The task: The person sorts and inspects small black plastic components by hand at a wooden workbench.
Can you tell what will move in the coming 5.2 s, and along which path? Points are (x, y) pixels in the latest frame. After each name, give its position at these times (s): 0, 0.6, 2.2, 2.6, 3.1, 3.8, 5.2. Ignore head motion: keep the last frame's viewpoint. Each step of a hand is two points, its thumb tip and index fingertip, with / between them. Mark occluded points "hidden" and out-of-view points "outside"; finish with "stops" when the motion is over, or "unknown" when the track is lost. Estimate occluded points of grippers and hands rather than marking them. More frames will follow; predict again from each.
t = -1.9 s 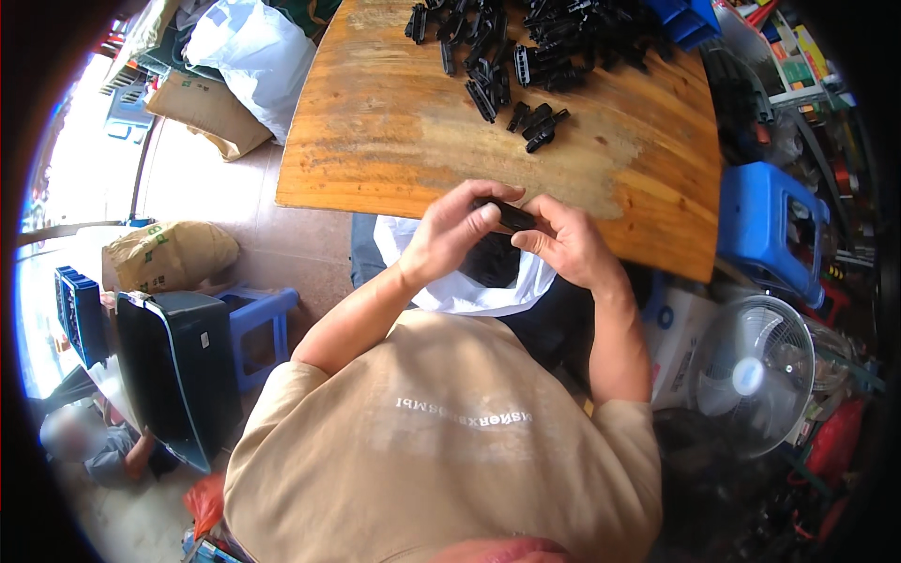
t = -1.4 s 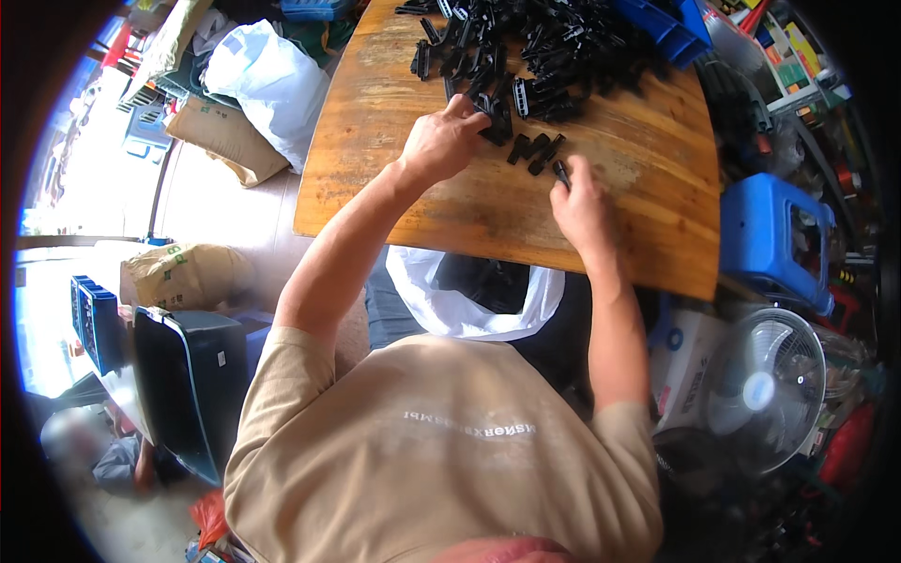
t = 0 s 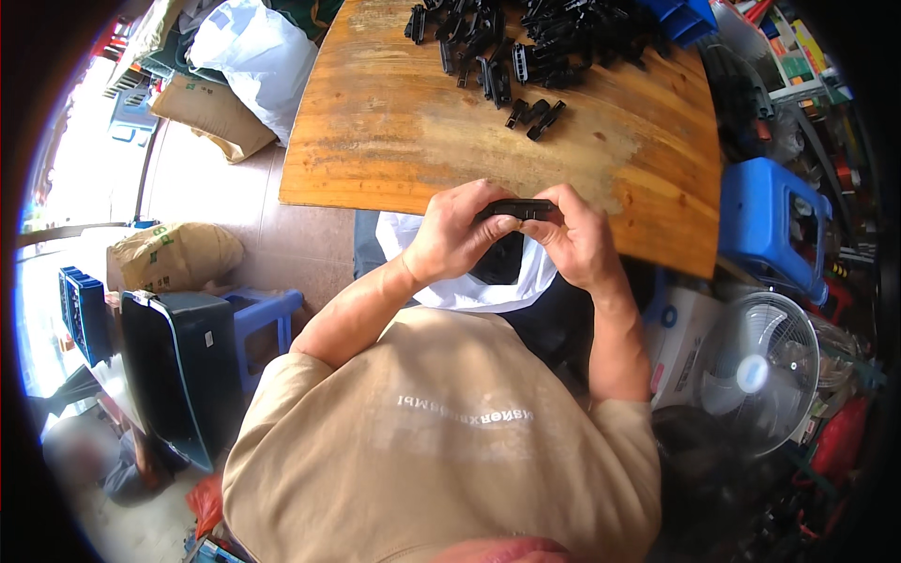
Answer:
long black plastic part: (515, 208) (484, 177) hidden hidden hidden hidden hidden
short black plastic clip: (535, 214) (491, 184) hidden hidden hidden hidden hidden
long black plastic part: hidden hidden (486, 143) (497, 167) (501, 212) hidden hidden
long black plastic part: hidden hidden (443, 120) (443, 120) (443, 120) (443, 120) (508, 215)
short black plastic clip: hidden hidden (555, 120) (555, 120) (555, 120) (560, 123) (528, 220)
left hand: (515, 227)/(508, 203) (465, 160)/(480, 147) (467, 128)/(468, 127) (503, 188)/(499, 166) (501, 230)/(496, 202) (442, 142)/(448, 134) (511, 230)/(505, 204)
right hand: (520, 223)/(538, 209) (514, 189)/(518, 167) (505, 172)/(504, 161) (511, 179)/(524, 170) (508, 224)/(522, 207) (540, 126)/(563, 109) (518, 226)/(530, 208)

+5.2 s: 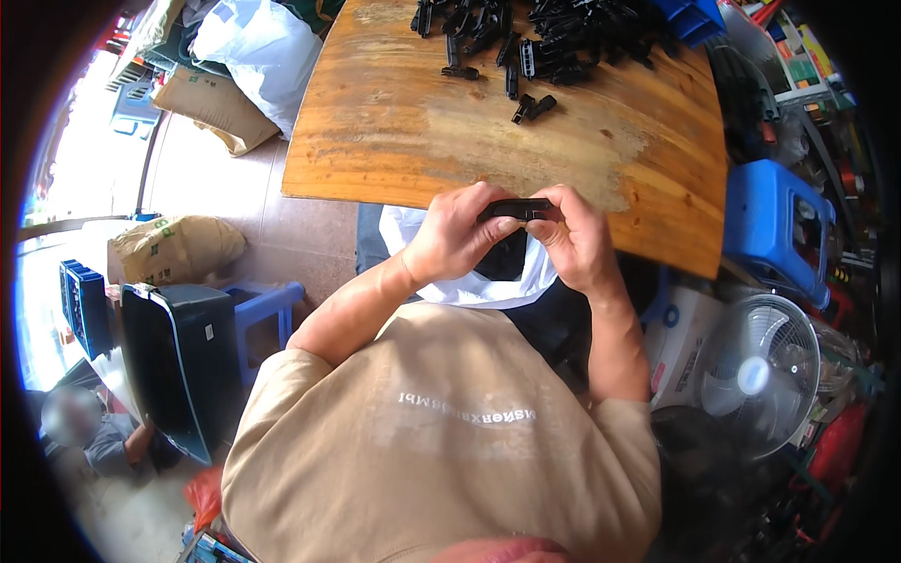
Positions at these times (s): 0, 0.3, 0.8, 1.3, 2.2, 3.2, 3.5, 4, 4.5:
short black plastic clip: (535, 214) (517, 212) hidden hidden hidden hidden hidden hidden hidden
long black plastic part: hidden hidden (465, 55) (504, 91) (531, 144) (526, 217) (516, 216) hidden hidden
short black plastic clip: (522, 108) (522, 108) (529, 108) (543, 132) (535, 156) (541, 222) (530, 223) hidden hidden
short black plastic clip: (541, 107) (541, 107) (541, 107) (541, 107) (541, 107) (541, 107) (541, 107) (555, 113) (557, 122)
long black plastic part: hidden hidden hidden hidden hidden hidden hidden (508, 74) (501, 95)
left hand: (516, 224)/(511, 197) (497, 208)/(506, 188) (478, 64)/(468, 62) (501, 94)/(480, 85) (511, 160)/(525, 148) (517, 239)/(519, 209) (503, 219)/(513, 204) (526, 79)/(516, 83) (507, 93)/(495, 67)
right hand: (524, 220)/(536, 202) (510, 229)/(521, 211) (527, 131)/(529, 119) (546, 142)/(552, 137) (545, 162)/(555, 155) (522, 236)/(540, 218) (515, 233)/(524, 225) (555, 121)/(563, 114) (558, 132)/(557, 126)

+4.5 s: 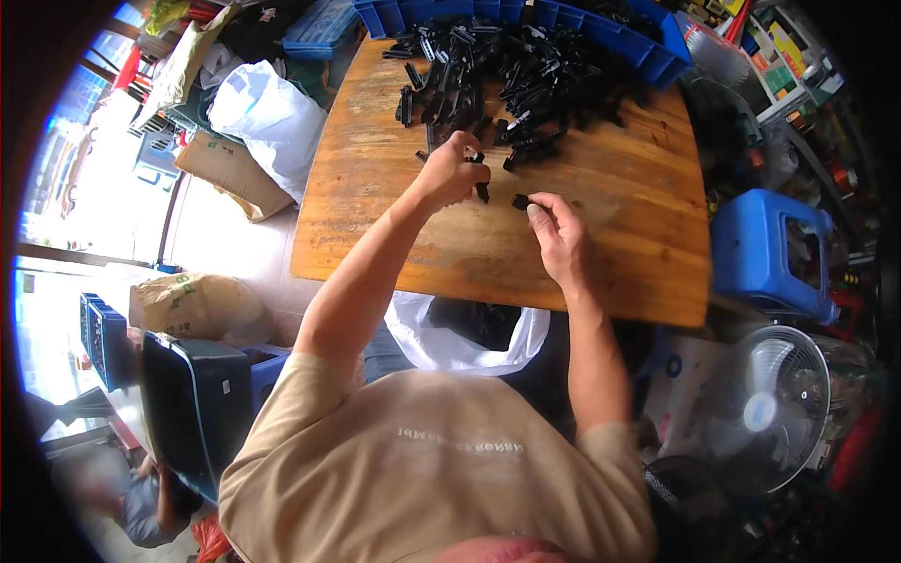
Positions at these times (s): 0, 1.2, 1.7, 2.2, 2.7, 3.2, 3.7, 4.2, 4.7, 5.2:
short black plastic clip: (524, 203) (487, 257) (481, 278) hidden hidden hidden hidden hidden hidden hidden
long black plastic part: (479, 177) (477, 250) (477, 269) hidden hidden hidden hidden hidden hidden hidden
long black plastic part: hidden (469, 135) (469, 135) (469, 135) (475, 138) (486, 233) (493, 252) (481, 271) hidden hidden
short black plastic clip: hidden hidden hidden (522, 150) (517, 224) (508, 236) (513, 257) (504, 277) hidden hidden
bunch of black plastic parts: hidden hidden hidden (416, 225) (438, 247) (460, 272) (454, 267) (449, 261) (443, 256) (435, 246)
left hand: (483, 176)/(472, 150) (480, 267)/(477, 247) (454, 252)/(471, 237) (427, 166)/(423, 176) (479, 149)/(464, 148) (480, 214)/(489, 232) (496, 268)/(494, 246) (487, 286)/(484, 256) (433, 206)/(452, 214) (432, 202)/(436, 203)
right hand: (528, 211)/(527, 204) (487, 260)/(502, 246) (476, 286)/(492, 279) (494, 180)/(515, 169) (527, 211)/(521, 207) (508, 243)/(513, 235) (508, 264)/(524, 248) (492, 284)/(510, 269) (530, 183)/(530, 178) (492, 194)/(487, 179)

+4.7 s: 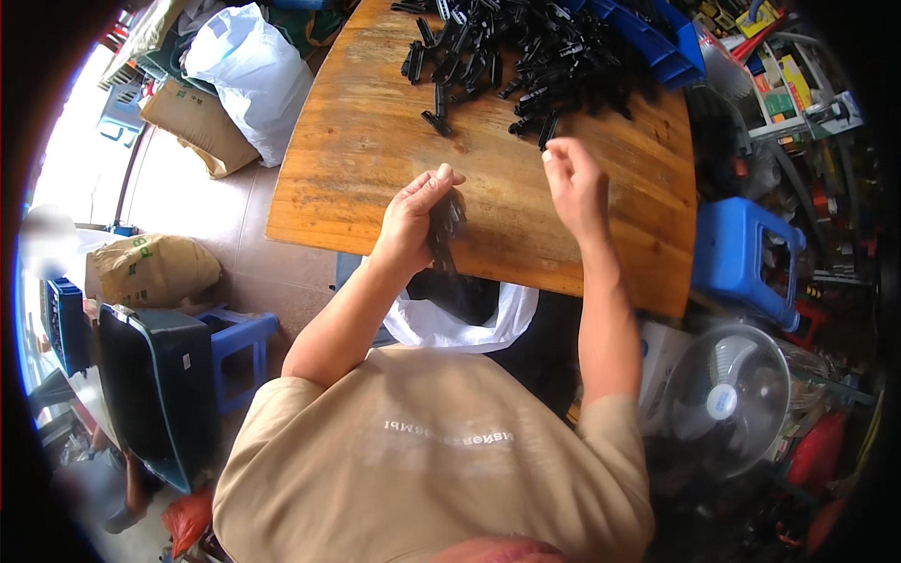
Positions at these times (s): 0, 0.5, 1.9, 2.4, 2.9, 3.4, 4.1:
bunch of black plastic parts: (445, 225) (436, 213) (477, 259) (473, 259) (479, 268) hidden hidden
long black plastic part: hidden hidden (502, 236) (495, 228) (495, 234) (504, 242) (504, 278)
short black plastic clip: hidden hidden (542, 219) (514, 241) (519, 247) (514, 253) (518, 284)
left hand: (442, 171)/(459, 181) (439, 165)/(442, 167) (493, 204)/(495, 233) (485, 193)/(489, 223) (486, 223)/(493, 240) (488, 234)/(500, 251) (497, 300)/(494, 275)
right hand: (543, 160)/(542, 155) (499, 166)/(496, 149) (535, 226)/(535, 216) (519, 255)/(519, 244) (511, 251)/(521, 238) (507, 261)/(521, 251) (496, 299)/(513, 264)

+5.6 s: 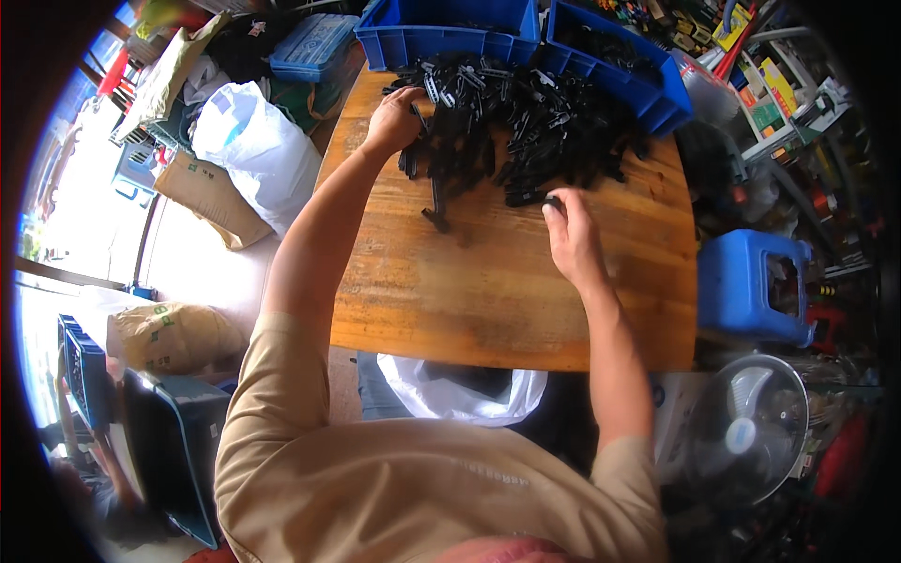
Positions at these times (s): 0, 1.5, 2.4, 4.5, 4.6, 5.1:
heap of black plastic parts: (448, 134) (460, 226) stops
black plastic clip assembly: hidden (501, 284) (494, 331) hidden hidden hidden
black plastic clip assembly: hidden hidden hidden (515, 300) (519, 295) (500, 333)
left hand: (412, 114)/(426, 91) (459, 308)/(463, 311) (501, 347)/(502, 330) (503, 277)/(497, 280) (511, 284)/(506, 291) (505, 349)/(500, 326)
right hand: (550, 206)/(552, 191) (501, 293)/(510, 284) (509, 341)/(521, 330) (526, 312)/(531, 301) (523, 314)/(529, 305) (515, 347)/(526, 340)

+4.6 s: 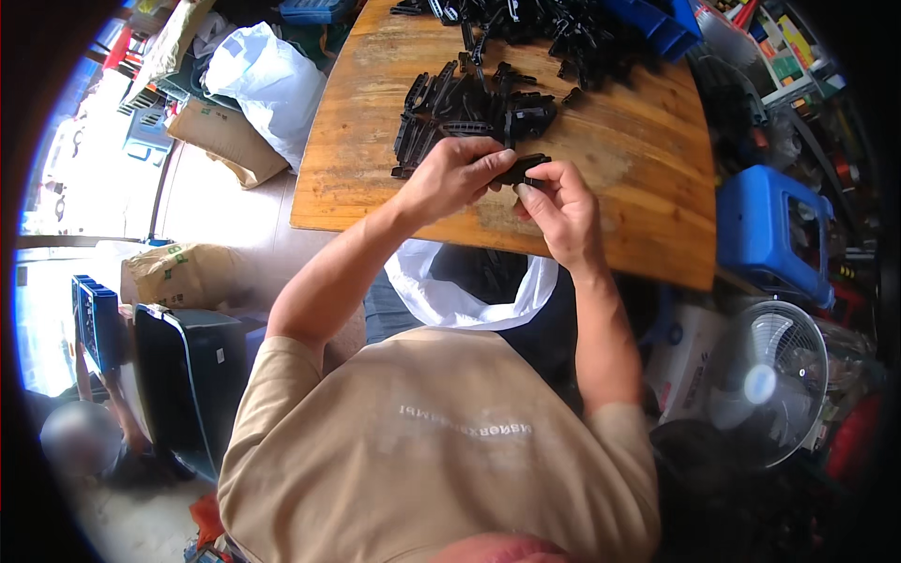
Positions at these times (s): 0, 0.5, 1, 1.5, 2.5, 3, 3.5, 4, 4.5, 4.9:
black plastic clip assembly: (518, 170) (499, 208) (501, 218) (501, 246) hidden hidden hidden hidden hidden hidden
long black plastic part: hidden hidden hidden hidden (402, 238) (366, 188) (481, 202) (481, 231) (480, 244) hidden
short black plastic clip: (406, 173) (406, 173) (406, 173) (406, 173) (406, 173) (414, 177) (483, 213) (492, 241) (488, 248) hidden
left hand: (508, 157)/(505, 170) (503, 220)/(500, 205) (495, 226)/(502, 220) (502, 260)/(497, 239) (411, 182)/(425, 192) (351, 192)/(358, 200) (478, 223)/(474, 202) (481, 255)/(474, 229) (472, 244)/(479, 227) (458, 171)/(459, 174)
right hand: (522, 189)/(529, 181) (515, 222)/(527, 216) (511, 229)/(523, 222) (506, 259)/(518, 239) (462, 173)/(462, 166) (422, 181)/(429, 172) (486, 221)/(499, 208) (493, 248)/(511, 219) (490, 266)/(496, 242) (489, 161)/(498, 163)

